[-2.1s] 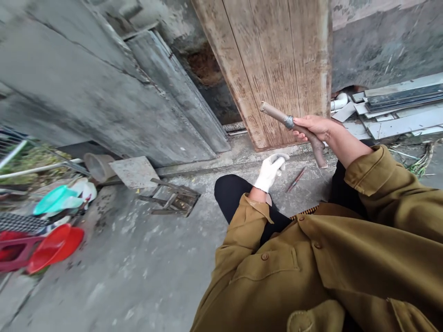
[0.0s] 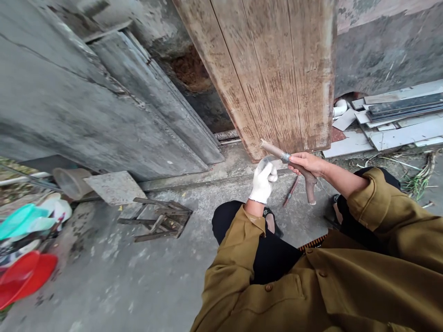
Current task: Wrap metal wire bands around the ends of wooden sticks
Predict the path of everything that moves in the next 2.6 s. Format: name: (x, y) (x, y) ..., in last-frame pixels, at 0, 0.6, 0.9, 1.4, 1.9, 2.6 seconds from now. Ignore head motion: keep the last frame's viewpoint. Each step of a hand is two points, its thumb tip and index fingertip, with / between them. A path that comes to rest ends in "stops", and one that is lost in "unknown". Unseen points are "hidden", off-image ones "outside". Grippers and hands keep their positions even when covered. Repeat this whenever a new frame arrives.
bent wooden stick with metal band: (296, 165) (293, 173) (299, 169) (300, 169) (297, 165) (306, 164)
left hand: (272, 162)/(274, 160) (278, 162)/(276, 159) (274, 164)/(271, 157) (273, 165)/(274, 163) (281, 162)/(281, 167) (280, 159)/(280, 158)
right hand: (288, 159)/(291, 166) (282, 168)/(284, 169) (288, 160)/(288, 162) (291, 176)/(290, 173) (286, 169)/(290, 162) (289, 165)/(290, 162)

